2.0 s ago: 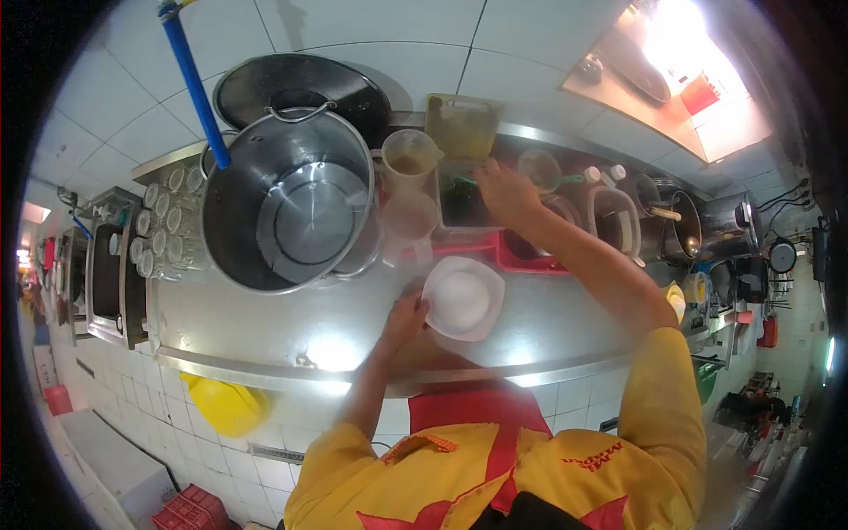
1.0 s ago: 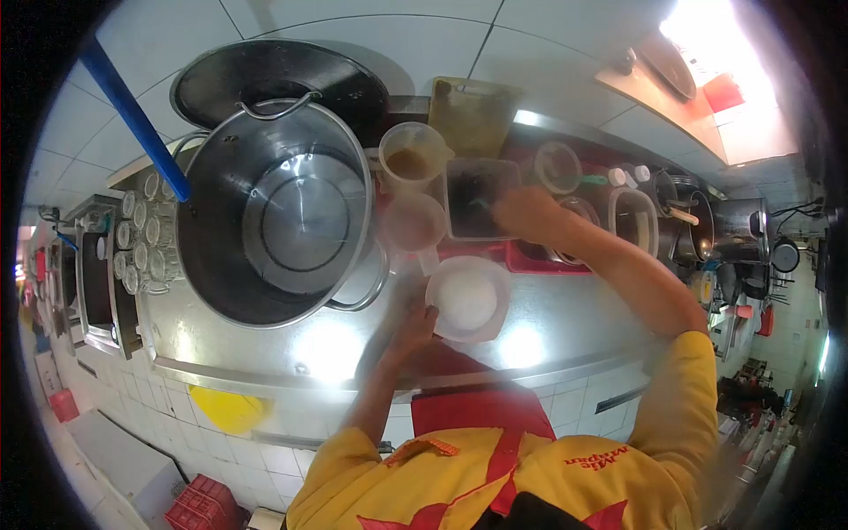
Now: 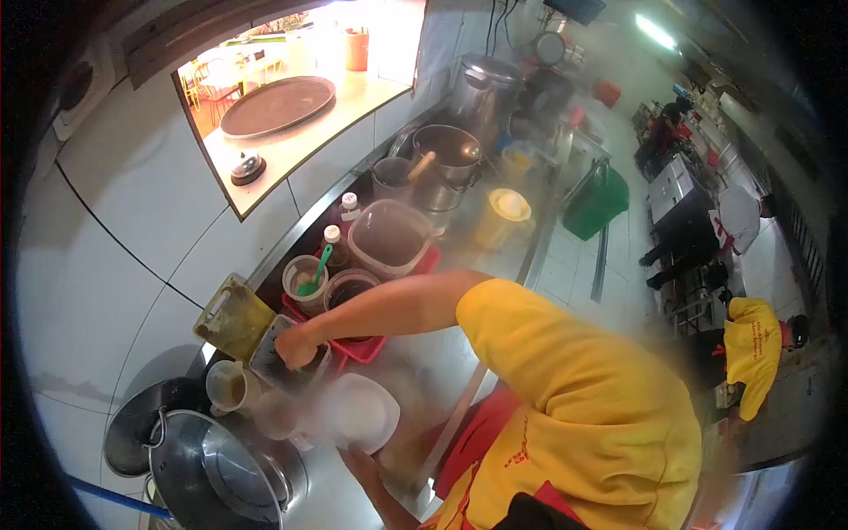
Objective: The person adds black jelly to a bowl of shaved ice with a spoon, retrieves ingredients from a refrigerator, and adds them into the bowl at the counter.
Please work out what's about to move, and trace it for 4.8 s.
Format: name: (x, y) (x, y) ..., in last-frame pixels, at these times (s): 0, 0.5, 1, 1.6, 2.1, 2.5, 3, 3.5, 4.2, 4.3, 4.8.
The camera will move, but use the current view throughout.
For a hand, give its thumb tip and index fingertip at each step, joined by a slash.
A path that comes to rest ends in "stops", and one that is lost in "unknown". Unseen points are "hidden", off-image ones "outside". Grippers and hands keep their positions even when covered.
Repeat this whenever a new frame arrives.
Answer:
green plastic spoon: (293, 356) (294, 351) (292, 343) (346, 392) (351, 401) (295, 354) hidden hidden (297, 364) (300, 356) (299, 341)
left hand: (354, 443)/(340, 430) (347, 439)/(339, 431) (358, 445)/(347, 433) (366, 446)/(352, 435) (363, 445)/(352, 434) (364, 447)/(353, 436) (365, 446)/(357, 438) (365, 445)/(357, 436) (363, 446)/(353, 435) (364, 446)/(354, 434) (354, 437)/(343, 425)
right hand: (291, 366)/(304, 356) (293, 332)/(305, 338) (298, 318)/(310, 322) (365, 380)/(358, 375) (387, 398)/(368, 394) (319, 343)/(323, 344) (292, 367)/(291, 362) (301, 356)/(301, 349) (294, 361)/(310, 362) (294, 350)/(307, 352) (301, 318)/(312, 329)

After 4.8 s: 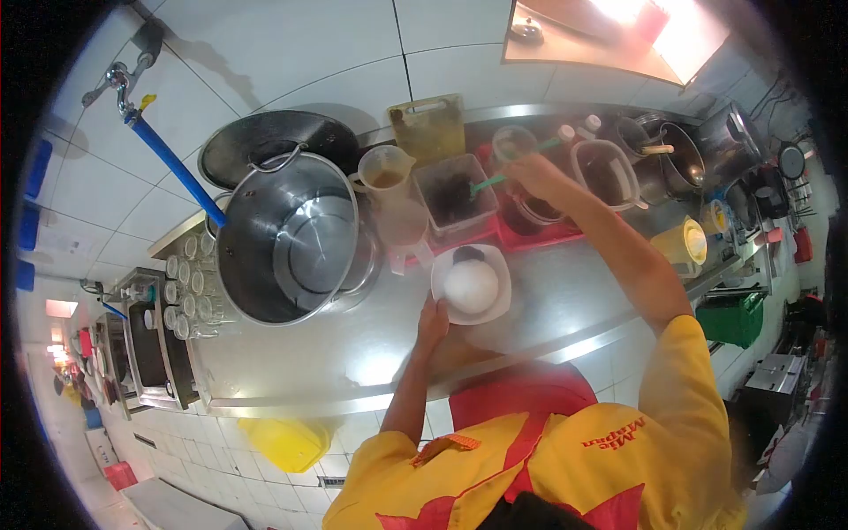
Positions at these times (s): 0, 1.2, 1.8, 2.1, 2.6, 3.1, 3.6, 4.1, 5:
green plastic spoon: (482, 185) (493, 262) (504, 253) (505, 251) (468, 204) (472, 210) stops
right hand: (505, 169)/(506, 185) (513, 272)/(504, 260) (531, 261)/(520, 262) (544, 252)/(537, 257) (492, 228)/(486, 210) (480, 278)/(477, 254) (486, 280)/(481, 252) (484, 288)/(485, 260) (480, 283)/(487, 260)

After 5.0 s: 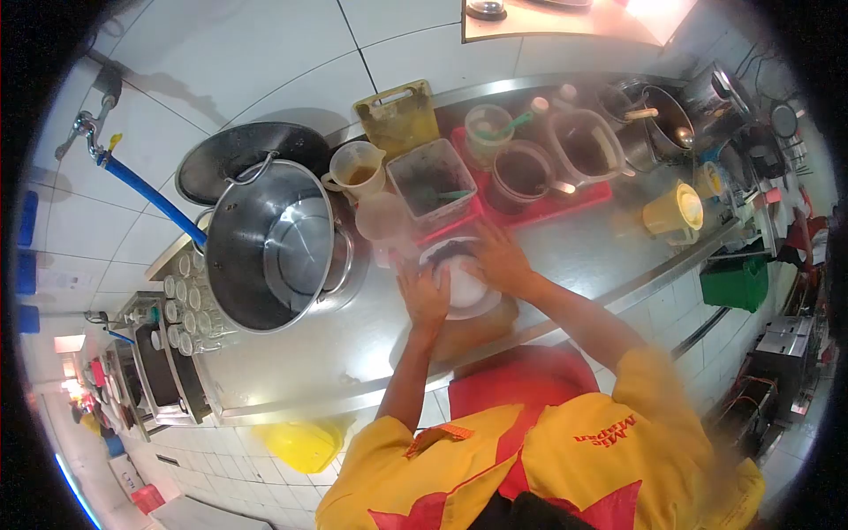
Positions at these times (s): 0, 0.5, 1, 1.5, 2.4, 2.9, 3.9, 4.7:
left hand: (446, 271)/(430, 261) (457, 273)/(438, 255) (545, 315)/(541, 296) (638, 408)/(645, 403) (599, 439)/(603, 429) outside outside (454, 520)/(453, 514)
right hand: (466, 268)/(471, 244) (487, 283)/(488, 257) (607, 362)/(608, 353) (556, 473)/(544, 476) (488, 461)/(478, 449) (463, 487)/(459, 477) outside outside

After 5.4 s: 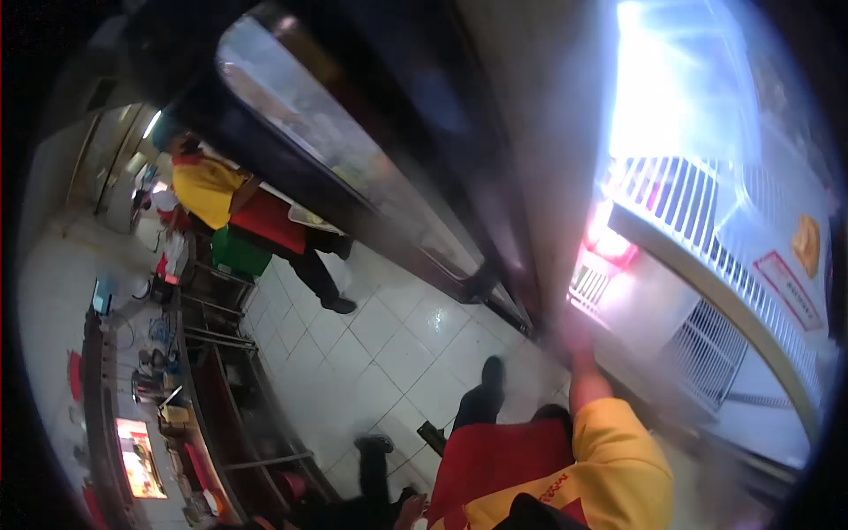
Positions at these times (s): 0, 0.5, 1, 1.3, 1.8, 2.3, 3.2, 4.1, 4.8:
glass refrigerator door with paper notice: (384, 172) (384, 172) (384, 172) (322, 167) (279, 260) (281, 279) (349, 317) stops
left hand: (427, 496)/(430, 498) (432, 503)/(435, 505) (415, 340)/(399, 264) (399, 303)/(406, 282) (292, 384)/(278, 365) (240, 402)/(238, 381) (423, 441)/(442, 412) (514, 307)/(514, 304) (559, 286)/(561, 283)
right hand: (580, 316)/(576, 311) (584, 317)/(580, 314) (575, 309)/(575, 310) (580, 308)/(578, 310) (567, 316)/(570, 318) (578, 304)/(578, 307) (581, 295)/(581, 297) (576, 291)/(578, 291) (579, 300)/(581, 301)

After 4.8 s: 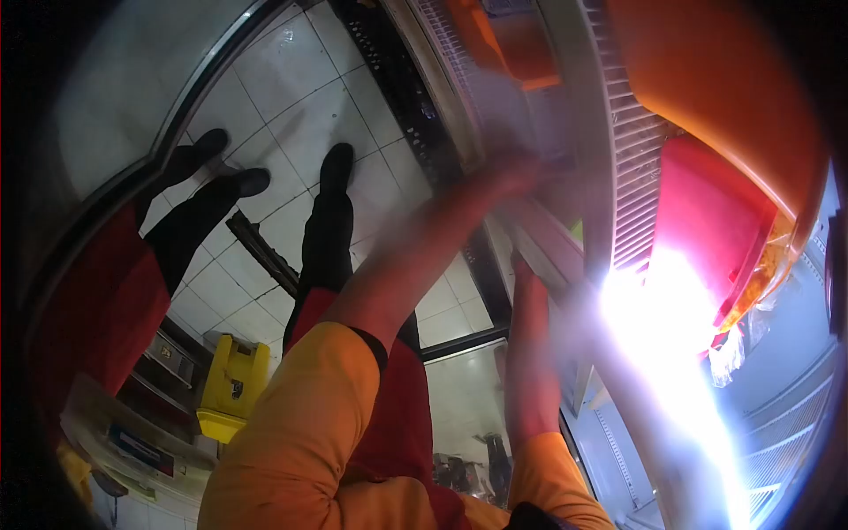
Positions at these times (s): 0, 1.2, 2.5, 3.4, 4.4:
jar with green lid: hidden hidden (532, 164) (300, 440) (110, 419)
clear container of red topping: hidden hidden (473, 139) (309, 486) (129, 466)
clear plastic container lid: hidden hidden (477, 130) (304, 491) (127, 473)
left hand: (541, 180)/(542, 169) (568, 212)/(569, 202) (458, 93)/(469, 86) (261, 473)/(261, 454) (127, 467)/(122, 458)
right hand: (552, 224)/(547, 215) (560, 254)/(556, 243) (533, 274)/(528, 260) (418, 411)/(416, 381) (188, 361)/(199, 357)

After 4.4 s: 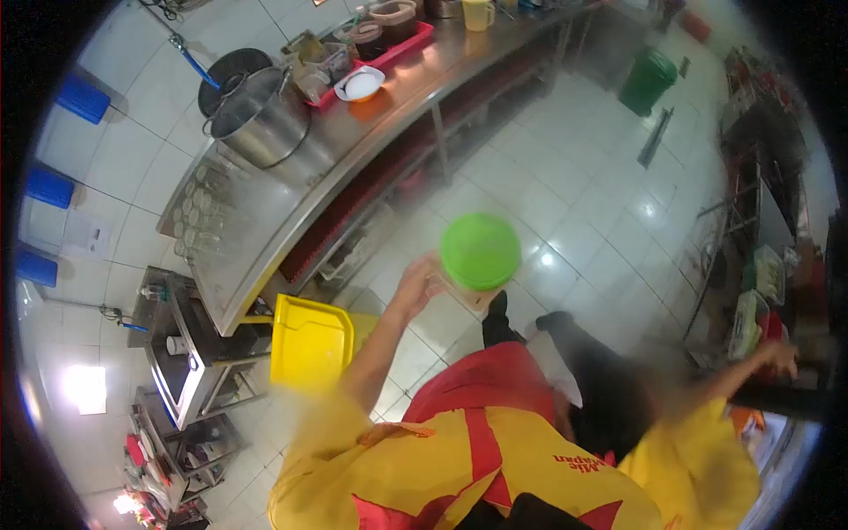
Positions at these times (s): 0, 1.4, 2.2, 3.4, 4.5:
jar with green lid: (480, 250) (419, 53) stops
clear container of red topping: (469, 286) (367, 117) (365, 118) (341, 121) (341, 121)
clear plastic container lid: (469, 282) (358, 105) (351, 87) (384, 80) (384, 80)
left hand: (436, 261)/(444, 254) (335, 112)/(339, 117) (335, 115)/(338, 120) (319, 143)/(306, 151) (318, 140)/(309, 146)
right hand: (558, 385)/(554, 390) (362, 74)/(350, 65) (333, 100)/(333, 98) (353, 102)/(349, 103) (340, 120)/(343, 120)

